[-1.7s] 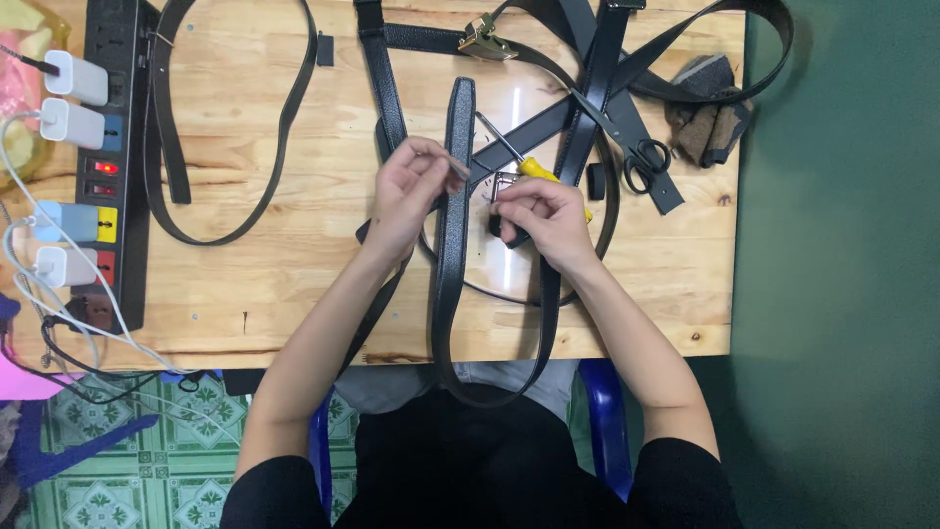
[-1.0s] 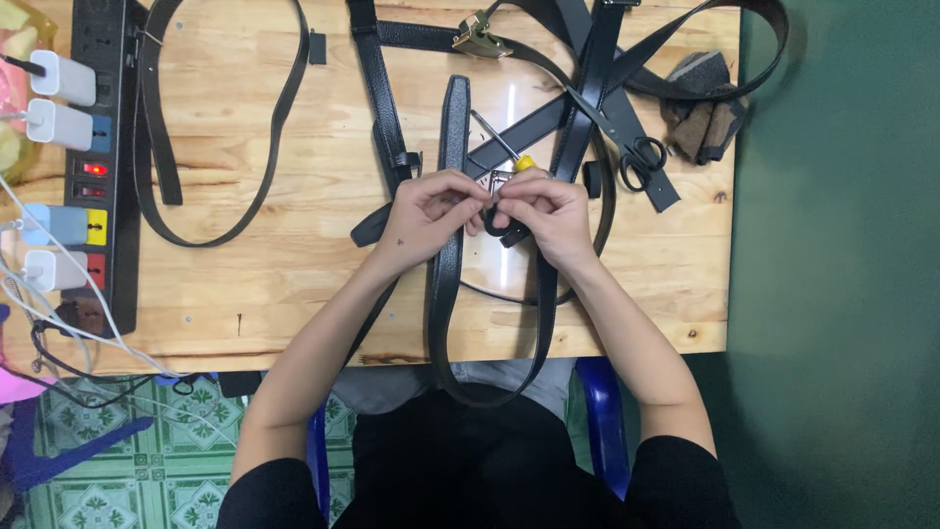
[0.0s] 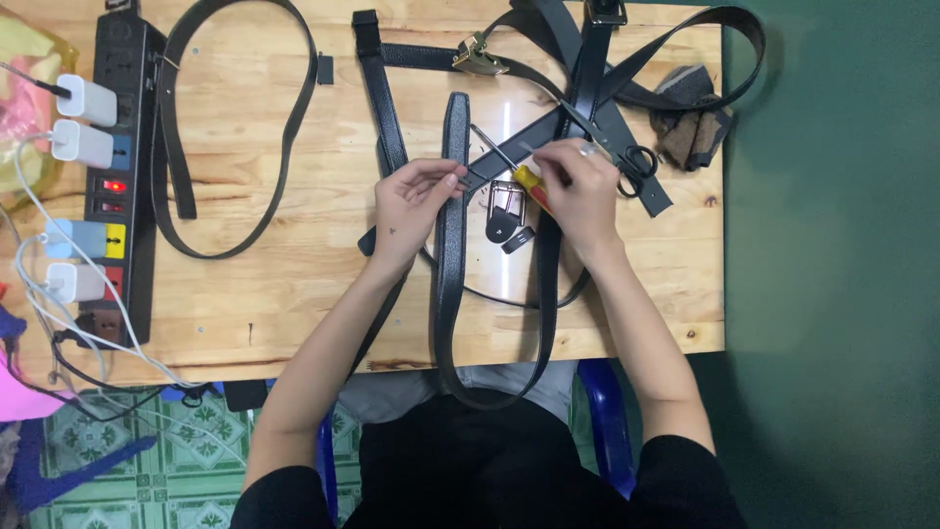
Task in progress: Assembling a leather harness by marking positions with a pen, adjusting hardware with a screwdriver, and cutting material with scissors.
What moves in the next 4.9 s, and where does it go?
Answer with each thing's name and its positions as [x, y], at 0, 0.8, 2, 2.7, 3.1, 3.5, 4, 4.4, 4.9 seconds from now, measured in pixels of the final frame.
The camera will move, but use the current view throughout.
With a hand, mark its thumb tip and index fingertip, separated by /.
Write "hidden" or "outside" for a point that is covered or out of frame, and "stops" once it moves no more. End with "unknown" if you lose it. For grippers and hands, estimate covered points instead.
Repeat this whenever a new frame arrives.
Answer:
thin dark metal pin: [529, 148] [507, 129] stops
small metal buckle fastener: [464, 179] [479, 191] [480, 198] [483, 198] [484, 197] [486, 199] [493, 193] [480, 186] [479, 190]
left hand: [457, 178]/[456, 164] [474, 192]/[467, 172] [478, 201]/[475, 178] [480, 206]/[474, 181] [485, 210]/[482, 187] [481, 204]/[481, 187] [476, 200]/[475, 178] [468, 192]/[466, 170] [469, 191]/[466, 169]
right hand: [537, 151]/[532, 155] [482, 195]/[482, 188] [482, 200]/[480, 196] [486, 205]/[484, 206] [490, 203]/[488, 206] [495, 203]/[491, 206] [509, 195]/[502, 194] [519, 182]/[511, 180] [527, 159]/[525, 158]

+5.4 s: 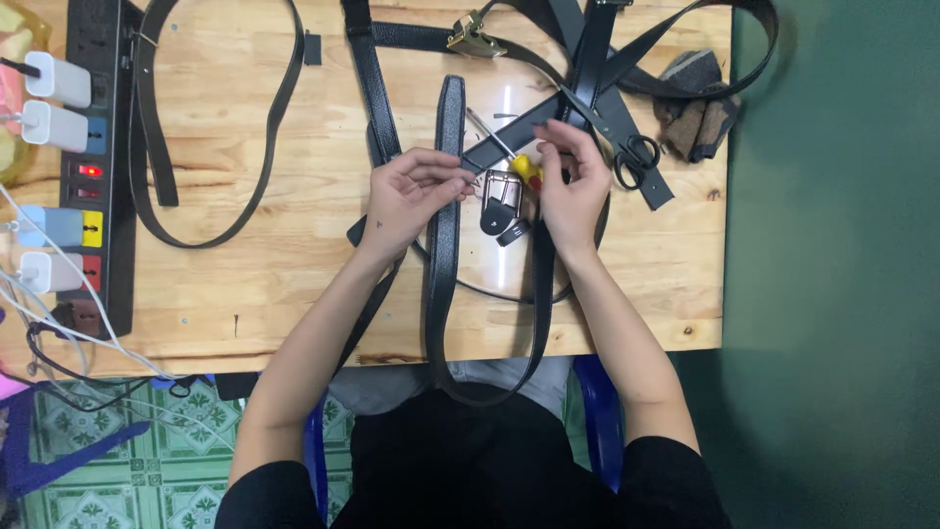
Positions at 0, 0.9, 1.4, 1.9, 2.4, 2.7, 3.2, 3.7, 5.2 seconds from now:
small metal buckle fastener: [474, 181] [481, 188] [478, 192] [484, 195] [476, 191] [476, 194] [479, 197] [475, 192] [483, 198]
left hand: [465, 183]/[459, 159] [475, 196]/[465, 173] [479, 204]/[470, 187] [480, 207]/[475, 193] [474, 199]/[467, 178] [480, 200]/[472, 182] [477, 204]/[471, 190] [473, 196]/[465, 180] [478, 207]/[471, 186]
right hand: [544, 142]/[542, 125] [485, 186]/[483, 182] [478, 194]/[476, 197] [481, 195]/[486, 202] [474, 195]/[475, 194] [474, 194]/[474, 194] [477, 196]/[480, 200] [476, 191]/[475, 192] [485, 199]/[487, 204]

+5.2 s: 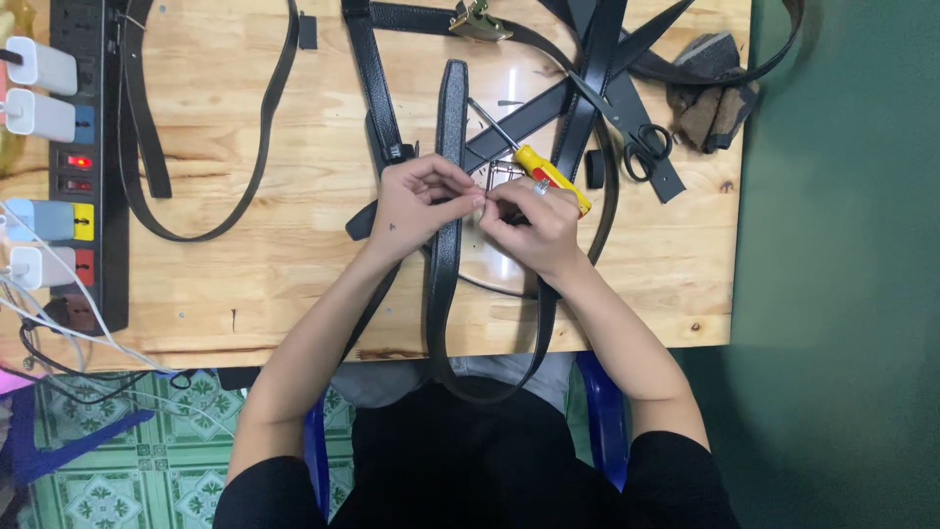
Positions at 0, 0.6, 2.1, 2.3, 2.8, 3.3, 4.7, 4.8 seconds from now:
left hand: [481, 202]/[474, 180] [470, 186]/[461, 155] [476, 180]/[476, 173] [477, 182]/[479, 179] [474, 180]/[483, 190] [482, 186]/[479, 184] [456, 166]/[471, 158] [468, 178]/[472, 156]
right hand: [488, 193]/[490, 199] [489, 188]/[487, 187] [487, 193]/[480, 180] [483, 191]/[481, 179] [490, 195]/[487, 194] [488, 187]/[481, 182] stops

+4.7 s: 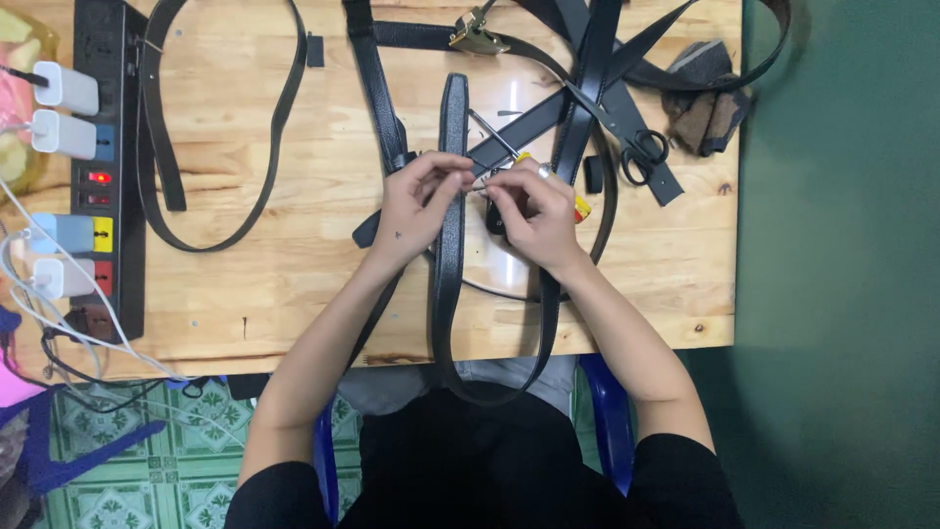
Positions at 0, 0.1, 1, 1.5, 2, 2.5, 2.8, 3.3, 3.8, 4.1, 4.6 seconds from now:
small metal buckle fastener: [479, 187] [479, 185] [476, 191] [480, 193] [486, 201] [481, 196] [485, 197] [482, 201] [481, 207] [483, 203] [483, 199]
left hand: [458, 172]/[473, 165] [470, 183]/[474, 162] [467, 191]/[474, 165] [471, 191]/[476, 171] [481, 204]/[483, 173] [475, 197]/[463, 183] [471, 190]/[459, 180] [477, 203]/[458, 181] [476, 208]/[450, 178] [473, 197]/[453, 176] [482, 199]/[482, 199]
right hand: [489, 183]/[484, 183] [490, 182]/[487, 183] [479, 193]/[482, 192] [482, 197]/[484, 193] [489, 203]/[487, 197] [485, 203]/[484, 192] [489, 201]/[488, 192] [483, 203]/[486, 196] [483, 214]/[484, 207] [488, 208]/[488, 200] [482, 200]/[487, 199]

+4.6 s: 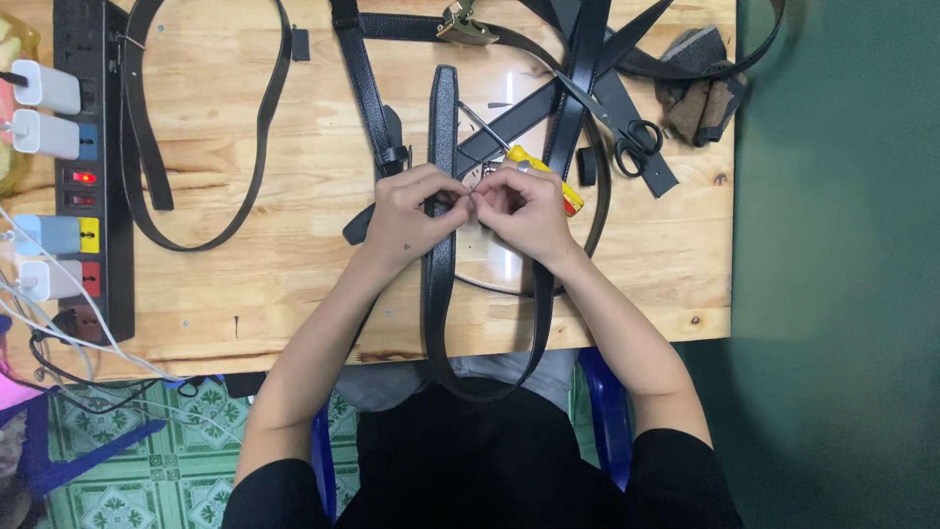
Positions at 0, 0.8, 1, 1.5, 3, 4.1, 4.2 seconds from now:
left hand: [470, 194]/[471, 194] [464, 199]/[464, 207] [462, 199]/[468, 198] [467, 192]/[469, 187] [469, 190]/[469, 177] stops
right hand: [470, 195]/[476, 194] [472, 203]/[474, 199] [478, 197]/[479, 192] [482, 196]/[481, 188] [484, 188]/[477, 173] [472, 190]/[472, 181] [470, 191]/[469, 186]

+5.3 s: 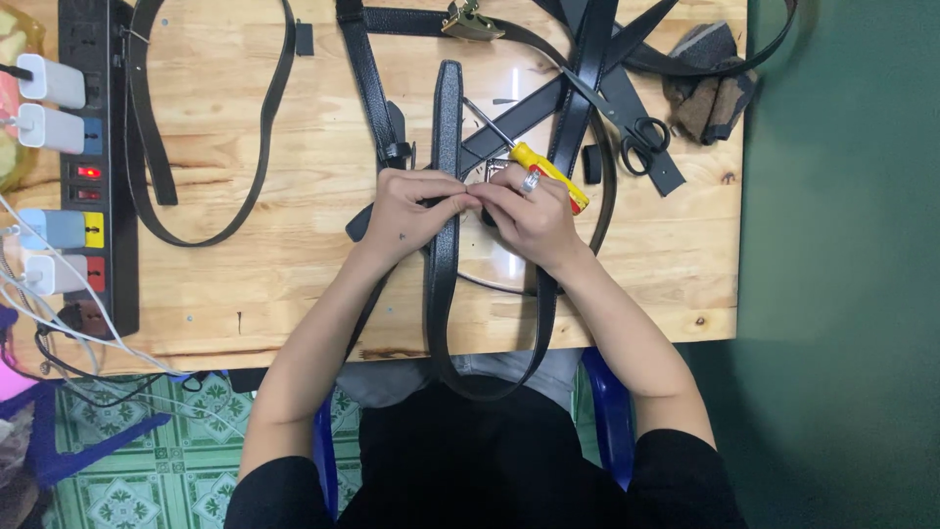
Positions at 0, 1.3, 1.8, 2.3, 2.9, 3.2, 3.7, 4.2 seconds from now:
left hand: [479, 194]/[476, 204] [467, 184]/[473, 173] [472, 185]/[472, 179] [472, 187]/[479, 180] [478, 204]/[478, 192] [477, 203]/[477, 191] [478, 204]/[477, 195] [474, 191]/[478, 183]

